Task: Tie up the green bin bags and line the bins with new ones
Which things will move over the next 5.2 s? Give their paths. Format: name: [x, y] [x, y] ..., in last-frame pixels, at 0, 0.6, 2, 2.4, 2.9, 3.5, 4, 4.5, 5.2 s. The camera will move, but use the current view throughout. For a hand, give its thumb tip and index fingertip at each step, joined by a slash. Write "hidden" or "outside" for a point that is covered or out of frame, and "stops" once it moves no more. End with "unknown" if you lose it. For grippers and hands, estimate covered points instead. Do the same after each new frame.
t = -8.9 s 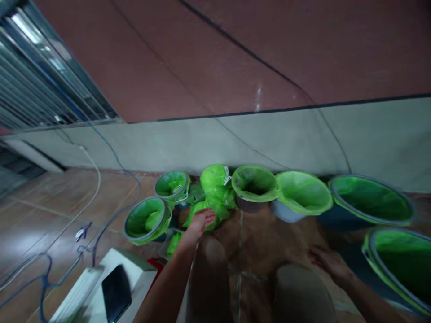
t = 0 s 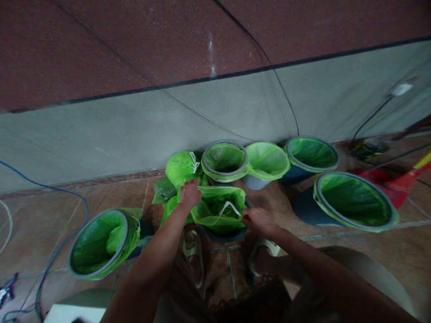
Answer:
green drawstring bin bag: [218, 208] [218, 209] [226, 211] [226, 211] [226, 210] [227, 211] [226, 211] [225, 213] [217, 216]
left hand: [197, 191]/[198, 181] [200, 189]/[204, 188] [236, 209]/[236, 215] [236, 209]/[233, 215] [235, 208]/[233, 213] [237, 207]/[236, 208] [236, 204]/[234, 206] [225, 193]/[225, 193] [216, 172]/[219, 170]
right hand: [245, 220]/[247, 225] [243, 215]/[243, 219] [241, 204]/[240, 208] [242, 218]/[239, 216] [242, 207]/[242, 208] [243, 206]/[240, 207] [238, 209]/[237, 202] [250, 203]/[242, 195] [233, 192]/[229, 188]

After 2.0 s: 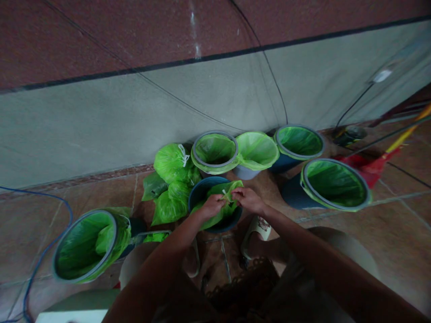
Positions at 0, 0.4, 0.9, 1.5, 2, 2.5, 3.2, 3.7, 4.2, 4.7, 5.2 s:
green drawstring bin bag: [218, 204] [217, 203] [218, 203] [219, 203] [218, 203] [217, 206] [208, 210] [210, 206] [216, 205] stops
left hand: [228, 201]/[228, 207] [227, 201]/[224, 207] [227, 199]/[225, 205] [228, 199]/[228, 200] [228, 196]/[226, 198] [216, 186]/[216, 185] [204, 165]/[208, 162] [210, 177]/[216, 175] [222, 181]/[225, 185] [234, 199]/[233, 202] [224, 183]/[224, 196]
right hand: [232, 195]/[231, 199] [234, 209]/[231, 207] [234, 199]/[234, 199] [235, 198]/[232, 198] [230, 200]/[228, 194] [242, 193]/[233, 186] [223, 184]/[220, 181] [209, 175]/[213, 186] [225, 157]/[230, 161] [220, 156]/[217, 159] [220, 173]/[222, 180]

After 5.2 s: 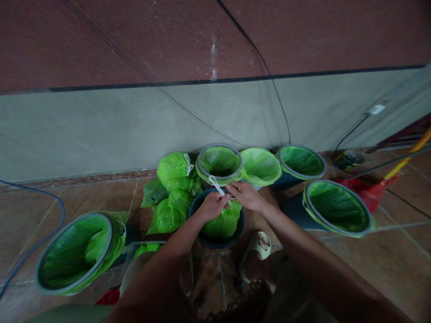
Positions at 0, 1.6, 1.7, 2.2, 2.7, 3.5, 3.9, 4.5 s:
left hand: [230, 196]/[228, 210] [224, 197]/[226, 199] [224, 197]/[225, 200] [217, 199]/[212, 205] [226, 196]/[223, 198] [221, 191]/[222, 200] [216, 191]/[218, 195] [220, 195]/[219, 191]

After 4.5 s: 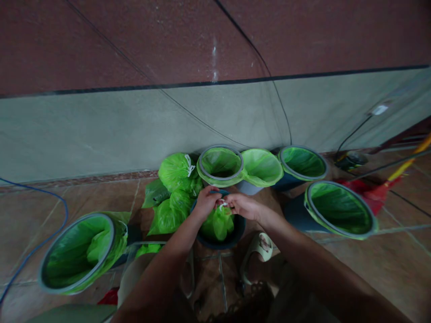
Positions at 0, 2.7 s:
green drawstring bin bag: [218, 223] [216, 242]
left hand: [221, 196]/[220, 193] [205, 201]/[205, 206]
right hand: [225, 203]/[224, 204] [207, 217]/[201, 205]

